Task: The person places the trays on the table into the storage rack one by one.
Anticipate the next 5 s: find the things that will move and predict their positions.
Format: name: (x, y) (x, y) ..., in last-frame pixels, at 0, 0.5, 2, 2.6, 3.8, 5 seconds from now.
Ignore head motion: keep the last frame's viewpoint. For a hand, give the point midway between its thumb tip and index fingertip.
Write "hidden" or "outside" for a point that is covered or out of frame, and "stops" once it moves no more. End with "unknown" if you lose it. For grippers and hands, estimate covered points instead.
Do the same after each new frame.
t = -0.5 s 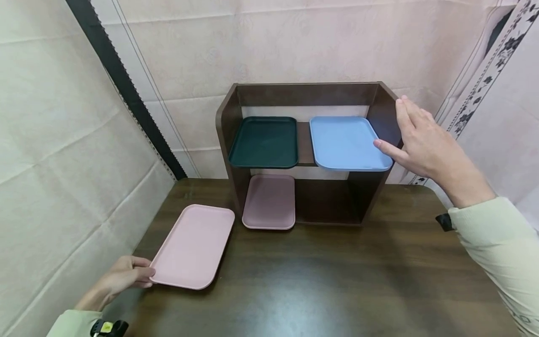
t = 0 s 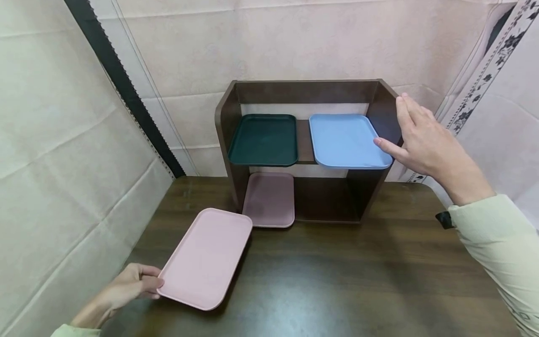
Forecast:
pink plastic tray: (206, 257) (239, 270) (321, 222) (329, 211) (332, 202) (332, 204)
left hand: (163, 280) (192, 287) (290, 242) (303, 229) (310, 220) (311, 228)

